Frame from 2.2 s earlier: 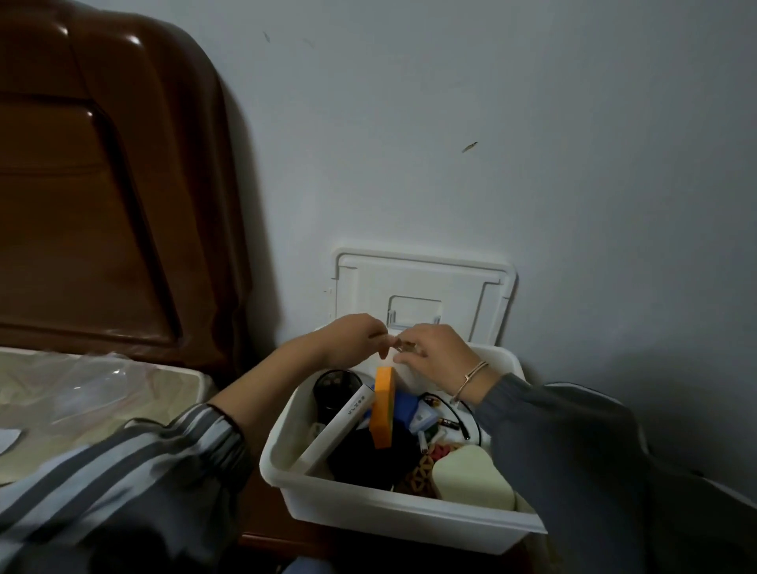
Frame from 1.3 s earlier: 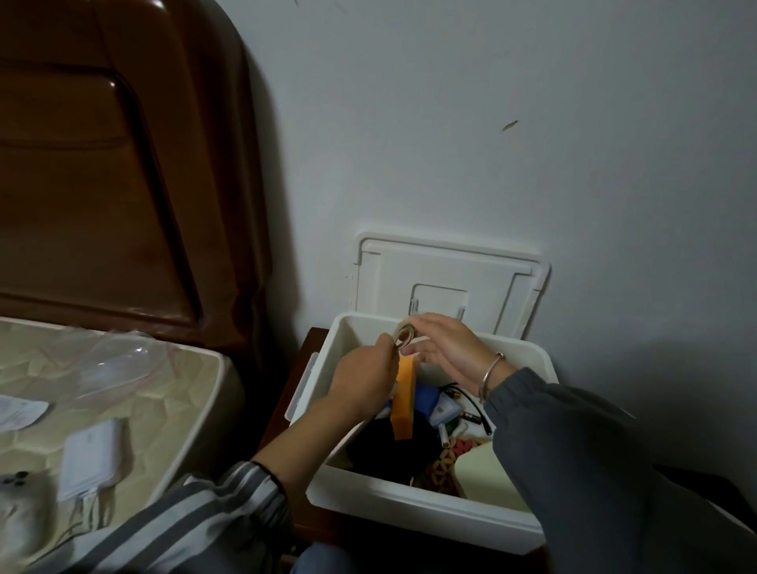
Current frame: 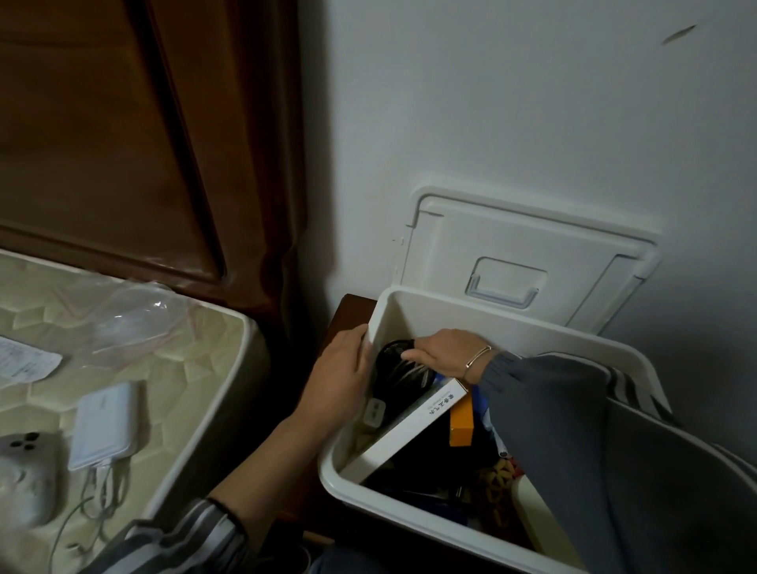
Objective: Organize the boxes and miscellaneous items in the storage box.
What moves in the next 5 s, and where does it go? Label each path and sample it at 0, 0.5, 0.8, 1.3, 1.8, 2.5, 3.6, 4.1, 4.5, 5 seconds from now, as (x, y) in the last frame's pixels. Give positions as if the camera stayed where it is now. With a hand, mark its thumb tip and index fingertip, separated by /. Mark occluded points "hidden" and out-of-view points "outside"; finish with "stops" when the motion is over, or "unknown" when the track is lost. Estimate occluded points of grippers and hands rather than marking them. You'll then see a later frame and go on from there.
flat white carton: (405, 430) (404, 432) (460, 364) (368, 336) (398, 351) (373, 343) (420, 345) (408, 363) (385, 363) (450, 467)
orange carton: (461, 419) (461, 419) (461, 419) (451, 382) (501, 330) (573, 415) hidden (525, 433) (550, 394) (464, 382)
black zip case: (428, 464) (428, 464) (428, 464) (428, 464) (428, 464) (428, 464) (518, 373) (445, 367) (427, 380) (454, 408)
cream remote control: hidden hidden (418, 478) (418, 478) (418, 478) (418, 478) (418, 478) (418, 478) (418, 478) (406, 466)
left hand: (371, 335)/(380, 326) (372, 337)/(382, 328) (468, 396)/(458, 334) (369, 331)/(367, 311) (401, 347)/(396, 323) (376, 339)/(370, 319) (434, 346)/(428, 325) (461, 369)/(434, 342) (443, 385)/(421, 350) (467, 357)/(452, 355)
right hand: (402, 350)/(423, 357) (442, 417)/(426, 388) (473, 356)/(468, 330) (440, 419)/(462, 407) (520, 348)/(516, 355) (483, 409)/(482, 388) (537, 371)/(520, 355) (519, 409)/(514, 373) (544, 395)/(545, 366) (462, 337)/(466, 319)

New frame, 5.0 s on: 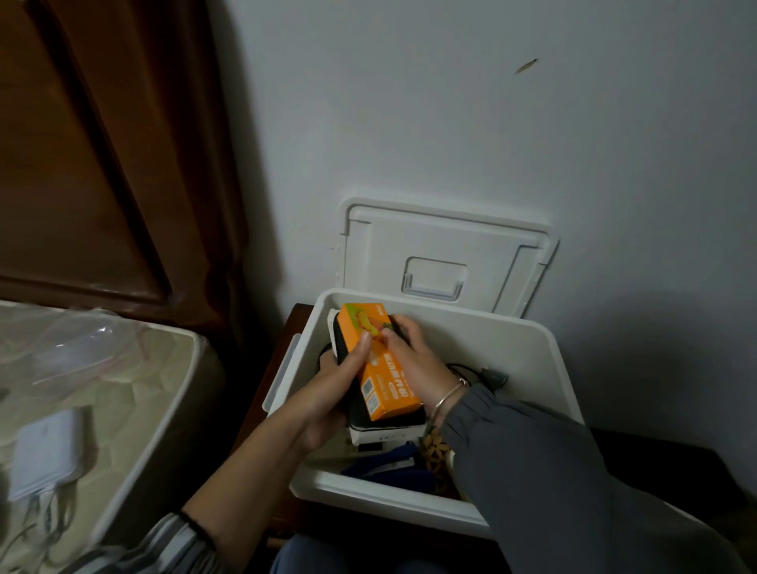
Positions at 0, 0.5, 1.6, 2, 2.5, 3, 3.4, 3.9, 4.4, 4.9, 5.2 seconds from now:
flat white carton: (367, 433) (256, 387) (261, 393) (266, 395) (283, 396) (290, 405) (300, 409) (272, 277) (232, 275) (251, 286) (287, 309)
orange carton: (378, 361) (252, 310) (255, 320) (256, 322) (276, 323) (287, 332) (300, 338) (306, 342) (270, 336) (293, 344) (317, 369)
black zip case: (373, 385) (256, 325) (258, 332) (260, 333) (279, 334) (288, 341) (299, 345) (298, 347) (263, 343) (280, 350) (290, 359)
cream remote control: (331, 437) (336, 441) (500, 408) stops
small white charger: hidden (321, 408) (322, 407) (339, 407) (419, 396) (497, 385) stops
blue stapler: (390, 466) (390, 466) (390, 466) (390, 466) (390, 466) (370, 469) (416, 413) (466, 380) stops
bunch of blue pens: hidden hidden hidden hidden hidden hidden hidden (362, 480) (350, 476) (367, 462) hidden
left hand: (377, 338)/(376, 342) (254, 305)/(261, 302) (256, 317)/(243, 307) (255, 322)/(249, 309) (280, 321)/(265, 307) (286, 329)/(274, 313) (301, 335)/(285, 316) (305, 339)/(284, 310) (269, 335)/(257, 312) (303, 346)/(266, 317) (329, 363)/(280, 304)
right hand: (380, 324)/(385, 309) (350, 450)/(349, 425) (351, 432)/(328, 425) (353, 447)/(356, 446) (469, 383)/(467, 370) (377, 484)/(369, 456) (427, 430)/(415, 405) (418, 429)/(412, 405) (358, 472)/(357, 454) (379, 460)/(374, 431) (409, 469)/(392, 448)

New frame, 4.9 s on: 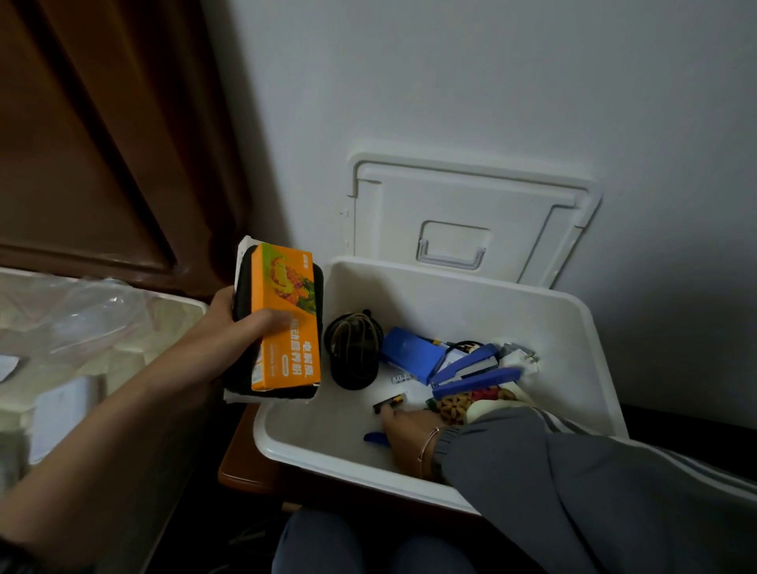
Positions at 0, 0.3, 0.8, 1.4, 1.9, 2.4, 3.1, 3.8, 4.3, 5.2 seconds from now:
flat white carton: (242, 254) (284, 279) (354, 314) (334, 298) (328, 288) (304, 288) (280, 279) stops
orange carton: (286, 318) (315, 345) (364, 380) (347, 373) (343, 368) (328, 359) (313, 348) stops
black zip case: (277, 324) (288, 334) (356, 341) (335, 334) (330, 321) (305, 325) (286, 322) stops
flat blue box: (413, 354) (413, 354) (413, 354) (413, 354) (413, 354) (413, 354) (413, 354) (409, 351) (510, 361) (516, 385)
bunch of blue pens: (376, 439) hidden hidden hidden (416, 437) (416, 437) (409, 408) (418, 437) stops
black mesh pen cup: (354, 349) (354, 349) hidden hidden (375, 371) (382, 362) (369, 356) stops
left hand: (300, 320)/(264, 288) (330, 339)/(278, 274) (377, 392)/(334, 305) (365, 377)/(315, 289) (359, 367)/(308, 275) (341, 354)/(281, 282) (325, 343)/(266, 274) (322, 338)/(261, 276) (326, 340)/(268, 277) (327, 346)/(269, 273)
right hand: (390, 436)/(385, 407) (421, 447)/(404, 424) (413, 433)/(390, 383) (390, 414)/(396, 391) (397, 393)/(381, 385) (416, 379)/(415, 386) (370, 468)/(349, 461) (402, 375)/(421, 344) (509, 383)/(526, 349) (377, 462)/(351, 433)

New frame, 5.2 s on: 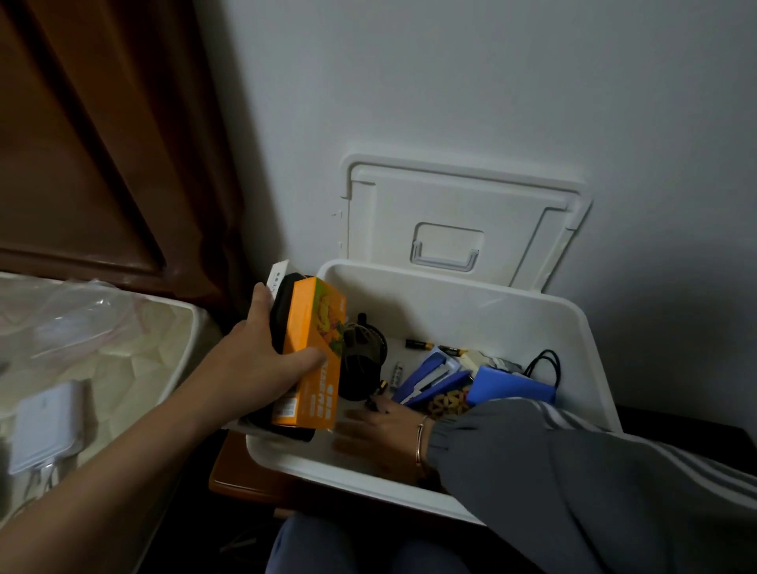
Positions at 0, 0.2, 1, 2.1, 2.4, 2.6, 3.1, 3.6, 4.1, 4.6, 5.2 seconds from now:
flat white carton: (276, 279) (324, 289) (302, 279) (338, 294) (363, 307) (372, 322) (362, 349) (363, 344) (337, 352) stops
orange carton: (311, 353) (342, 372) (323, 358) (349, 376) (364, 383) (371, 392) (368, 408) (382, 431) (368, 455) (357, 450) (360, 454)
black zip case: (283, 325) (327, 324) (298, 322) (331, 328) (347, 338) (357, 348) (353, 367) (346, 371) (338, 374) stops
black mesh pen cup: (361, 361) (361, 361) (367, 348) (382, 335) stops
left hand: (321, 349)/(262, 275) (358, 374)/(314, 280) (332, 355)/(282, 277) (355, 377)/(313, 288) (367, 390)/(327, 301) (371, 404)/(337, 317) (363, 427)/(325, 350) (377, 425)/(377, 350) (355, 438)/(396, 422) (342, 426)/(383, 412) (347, 426)/(386, 418)
right hand: (371, 466)/(344, 437) (383, 468)/(366, 414) (370, 372)/(375, 370) (381, 470)/(352, 440) (397, 449)/(386, 407) (402, 442)/(388, 404) (402, 448)/(385, 409) (442, 387)/(434, 381) (443, 396)/(432, 385) (457, 426)/(457, 407) (504, 464)/(469, 419)

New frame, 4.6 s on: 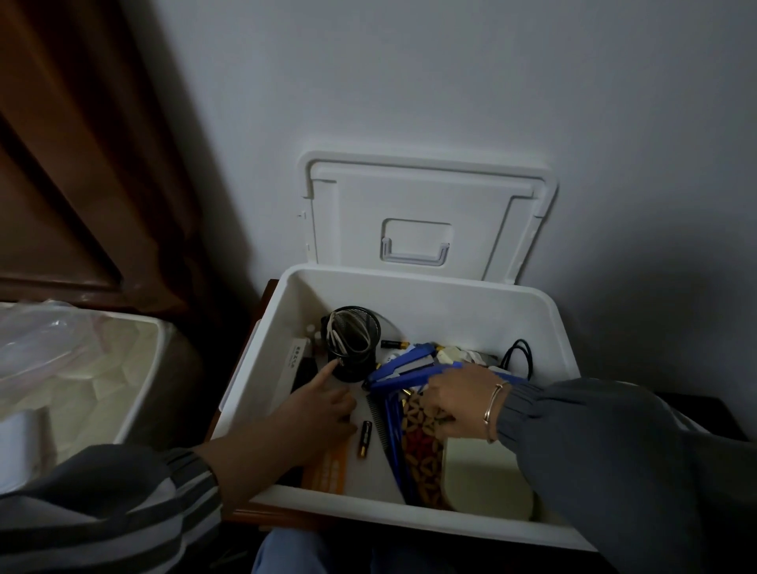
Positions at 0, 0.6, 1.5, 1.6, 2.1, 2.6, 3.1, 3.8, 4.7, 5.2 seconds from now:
orange carton: (329, 462) (332, 465) (315, 452) (315, 451) (324, 392) stops
pale green square case: (487, 477) (492, 477) (357, 423) (353, 406) (336, 386) (296, 375) (245, 408) (323, 452) (333, 460) (331, 453)
left hand: (316, 435)/(360, 417) (322, 435)/(363, 423) (340, 399)/(339, 420) (336, 394)/(326, 420) (353, 350)/(356, 373) (314, 332)/(288, 344) (304, 351)/(275, 353) (327, 400)/(317, 389) (366, 436)/(361, 397) (362, 442)/(346, 404)
right hand: (434, 426)/(434, 406) (482, 462)/(446, 417) (402, 410)/(397, 385) (416, 400)/(413, 382) (399, 398)/(400, 373) (380, 427)/(394, 437) (367, 427)/(338, 425) (389, 444)/(391, 440) (394, 442)/(378, 437) (353, 450)/(372, 408)

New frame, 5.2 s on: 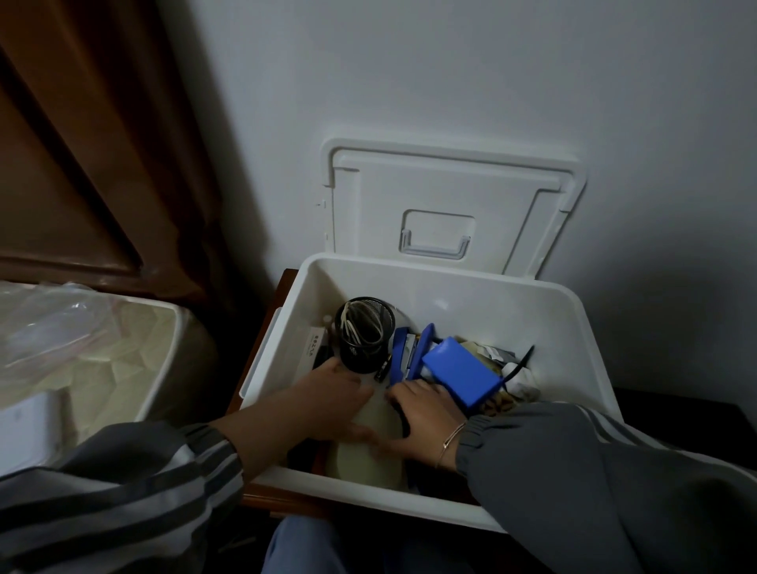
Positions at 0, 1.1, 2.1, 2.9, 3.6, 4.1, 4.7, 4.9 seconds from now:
blue pen: hidden hidden (413, 459) (406, 473) (444, 326) (376, 326) stops
left hand: (380, 433)/(362, 395) (354, 472)/(378, 379) (359, 472)/(381, 384) (354, 468)/(372, 378) (363, 474)/(382, 383) stops
right hand: (370, 441)/(388, 400) (403, 476)/(384, 398) (421, 433)/(418, 412) (421, 444)/(415, 441) (426, 336)/(424, 333) (402, 329)/(405, 311) (418, 438)/(415, 441) (403, 443)/(404, 440)

